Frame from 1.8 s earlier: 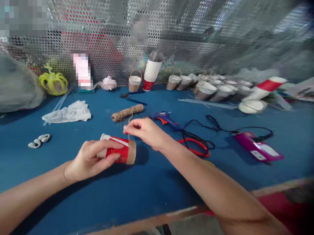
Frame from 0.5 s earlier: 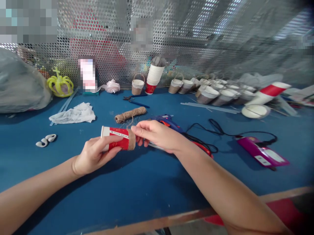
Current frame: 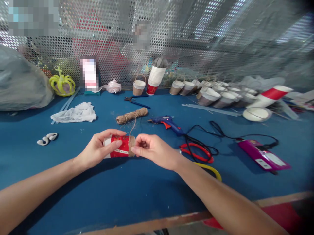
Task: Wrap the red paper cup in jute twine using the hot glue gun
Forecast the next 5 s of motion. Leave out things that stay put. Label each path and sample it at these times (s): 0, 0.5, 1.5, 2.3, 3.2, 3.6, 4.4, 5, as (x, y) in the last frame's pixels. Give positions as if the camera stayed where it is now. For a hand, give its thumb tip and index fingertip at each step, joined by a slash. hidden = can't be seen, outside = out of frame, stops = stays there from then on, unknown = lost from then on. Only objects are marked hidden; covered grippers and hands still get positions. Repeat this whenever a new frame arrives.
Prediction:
red paper cup: (120, 146) (124, 150) (120, 141) (122, 147) (119, 140) stops
roll of jute twine: (132, 116) (134, 119) (117, 103) (110, 99) stops
blue hot glue gun: (166, 123) (166, 123) (166, 123) (166, 123) (165, 115) (158, 129) (156, 138) (158, 141)
left hand: (122, 141)/(124, 135) (126, 150)/(130, 145) (123, 141)/(126, 136) (124, 149)/(129, 141) (120, 145)/(125, 138) (119, 144)/(124, 136) stops
right hand: (130, 148)/(138, 151) (132, 129)/(130, 134) (119, 111)/(119, 110) (128, 127)/(116, 138) (170, 124)/(169, 117) (152, 139)/(154, 143) (151, 146)/(158, 155) (152, 151)/(159, 161)

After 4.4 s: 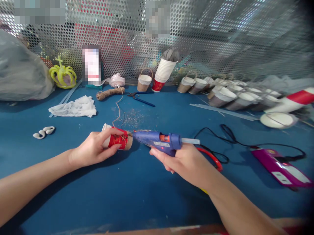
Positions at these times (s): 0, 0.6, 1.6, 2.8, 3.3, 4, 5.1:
blue hot glue gun: (159, 141) (161, 145) (160, 148) (161, 148) (160, 146) (158, 141) (161, 142)
left hand: (118, 144)/(123, 134) (117, 144)/(123, 134) (118, 143)/(123, 133) (118, 144)/(123, 134) (118, 145)/(123, 135) (119, 148)/(124, 139) (119, 150)/(124, 140)
right hand: (152, 149)/(160, 160) (154, 155)/(160, 167) (155, 157)/(162, 168) (156, 156)/(160, 163) (156, 154)/(163, 165) (153, 150)/(162, 161) (154, 151)/(165, 163)

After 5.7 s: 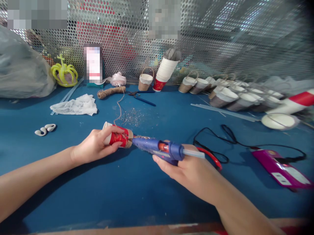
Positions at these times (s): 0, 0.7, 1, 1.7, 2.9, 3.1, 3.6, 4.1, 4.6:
red paper cup: (118, 136) (118, 137) (119, 139) (117, 137) (118, 140) (117, 140) (118, 143) stops
blue hot glue gun: (160, 148) (162, 146) (160, 141) (160, 136) (165, 118) stops
left hand: (118, 142)/(123, 132) (119, 145)/(125, 134) (120, 149)/(126, 140) (118, 144)/(123, 135) (118, 149)/(124, 140) (117, 143)/(120, 130) (120, 144)/(120, 133) (118, 148)/(119, 136) (117, 149)/(120, 139)
right hand: (157, 156)/(160, 163) (156, 154)/(164, 161) (155, 150)/(163, 161) (154, 145)/(157, 151) (110, 123)/(113, 126) (124, 111)/(127, 117) (127, 112)/(130, 117) (126, 115)/(129, 120) (126, 119)/(129, 124)

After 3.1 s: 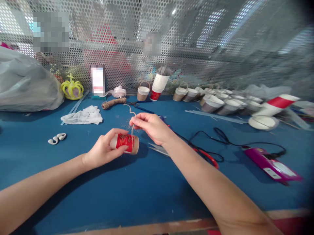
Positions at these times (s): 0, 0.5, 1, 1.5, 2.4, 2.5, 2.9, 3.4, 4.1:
red paper cup: (125, 143) (126, 146) (126, 147) (126, 147) (126, 147) (126, 147) (122, 138) (120, 135) (125, 142)
left hand: (125, 146)/(127, 134) (128, 146)/(127, 137) (126, 149)/(126, 140) (126, 151)/(127, 142) (126, 153)/(129, 144) (126, 153)/(129, 145) (124, 136)/(122, 131) (122, 133)/(121, 128) (126, 138)/(129, 132)
right hand: (130, 118)/(132, 123) (132, 118)/(135, 123) (131, 122)/(134, 126) (131, 125)/(134, 130) (127, 132)/(131, 137) (126, 133)/(131, 137) (132, 120)/(135, 130) (128, 130)/(133, 135) (138, 137)/(139, 138)

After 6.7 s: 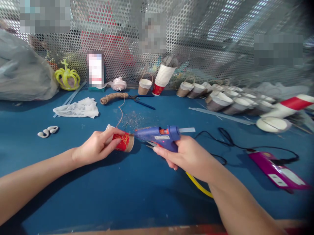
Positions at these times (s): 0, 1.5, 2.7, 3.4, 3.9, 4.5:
blue hot glue gun: (159, 136) (159, 145) (159, 146) (159, 147) (160, 143) (158, 139)
right hand: (154, 147)/(164, 156) (154, 155)/(161, 162) (156, 154)/(167, 167) (157, 154)/(162, 160) (156, 152)/(158, 156) (154, 148)/(161, 155)

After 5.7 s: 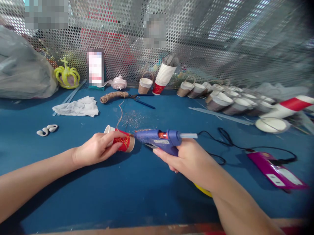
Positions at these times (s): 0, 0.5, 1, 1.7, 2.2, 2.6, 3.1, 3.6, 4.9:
blue hot glue gun: (159, 139) (159, 139) (160, 142) (159, 148) (159, 148) (160, 143) (157, 137) (161, 116) (158, 119)
right hand: (155, 148)/(160, 155) (155, 147)/(161, 157) (155, 150)/(164, 159) (156, 156)/(165, 166) (156, 158)/(166, 166) (156, 151)/(162, 157) (153, 146)/(158, 153) (154, 126)/(158, 127) (119, 127)/(121, 131)

